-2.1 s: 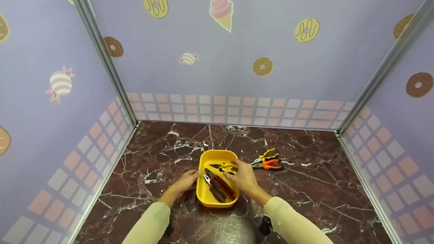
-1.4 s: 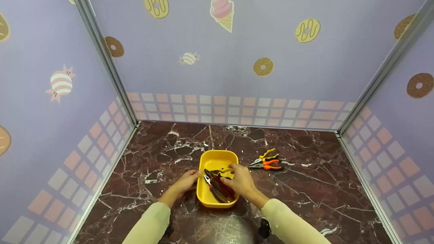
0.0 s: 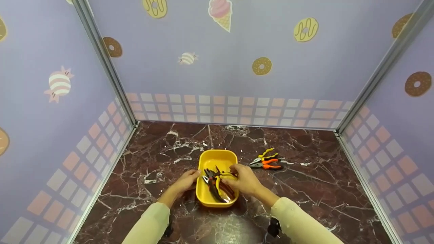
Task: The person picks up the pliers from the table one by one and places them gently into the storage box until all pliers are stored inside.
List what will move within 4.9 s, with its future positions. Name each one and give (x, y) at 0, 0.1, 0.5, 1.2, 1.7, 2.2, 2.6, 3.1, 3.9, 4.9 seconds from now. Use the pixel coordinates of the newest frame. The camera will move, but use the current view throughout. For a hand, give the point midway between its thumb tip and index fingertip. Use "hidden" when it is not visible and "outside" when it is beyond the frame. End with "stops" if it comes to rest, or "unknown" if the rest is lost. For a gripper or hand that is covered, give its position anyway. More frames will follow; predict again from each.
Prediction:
right hand: (223, 172) (224, 173) (228, 170) (240, 164) (249, 162) (253, 162) (258, 161) (262, 160) (266, 161) (268, 163)

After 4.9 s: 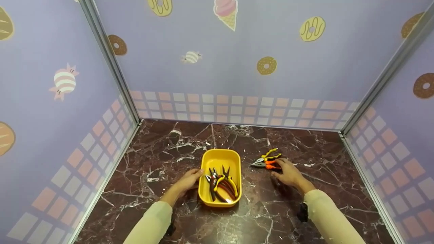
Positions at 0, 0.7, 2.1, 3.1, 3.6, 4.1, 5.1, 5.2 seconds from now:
orange-handled long-nose pliers: (269, 165) (268, 166) (267, 166) (269, 168) (269, 164) (263, 159) (257, 158) (255, 158)
right hand: (271, 163) (272, 169) (271, 169) (274, 171) (272, 164) (265, 158) (257, 155) (255, 155)

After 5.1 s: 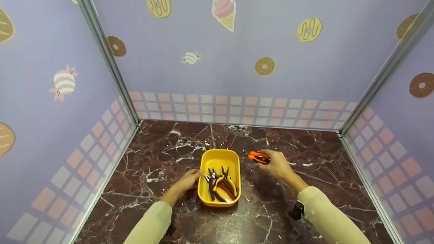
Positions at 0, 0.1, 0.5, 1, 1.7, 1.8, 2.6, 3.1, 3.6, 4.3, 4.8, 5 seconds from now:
orange-handled long-nose pliers: (255, 157) (253, 157) (249, 157) (246, 158) (241, 161) (239, 162) (229, 166) (226, 169) (223, 173) (222, 176) stops
right hand: (256, 155) (254, 155) (250, 156) (248, 157) (243, 160) (241, 161) (231, 164) (227, 167) (225, 170) (222, 177) stops

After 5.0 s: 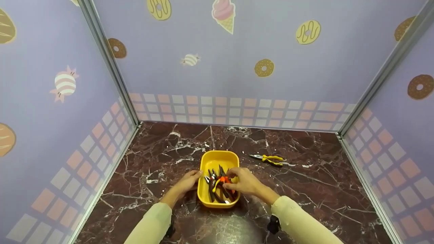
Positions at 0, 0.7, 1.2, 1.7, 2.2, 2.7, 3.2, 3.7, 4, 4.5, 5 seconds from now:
right hand: (223, 178) (228, 173) (235, 170) (240, 168) (245, 167) (250, 166) (254, 165) stops

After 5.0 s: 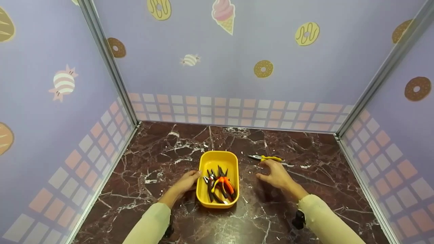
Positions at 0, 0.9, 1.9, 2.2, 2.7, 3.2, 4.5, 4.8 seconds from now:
right hand: (256, 167) (258, 167) (265, 162) (268, 161) stops

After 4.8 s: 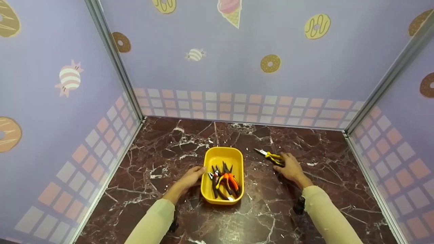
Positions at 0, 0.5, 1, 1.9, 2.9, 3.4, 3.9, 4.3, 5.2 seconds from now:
yellow and black long-nose pliers: (271, 157) (270, 157) (270, 161) (270, 161) (269, 161) (267, 161) (261, 158) (258, 155) (252, 153)
right hand: (275, 156) (273, 158) (272, 164) (271, 164) (272, 164) (270, 163) (265, 158) (262, 155) (256, 153)

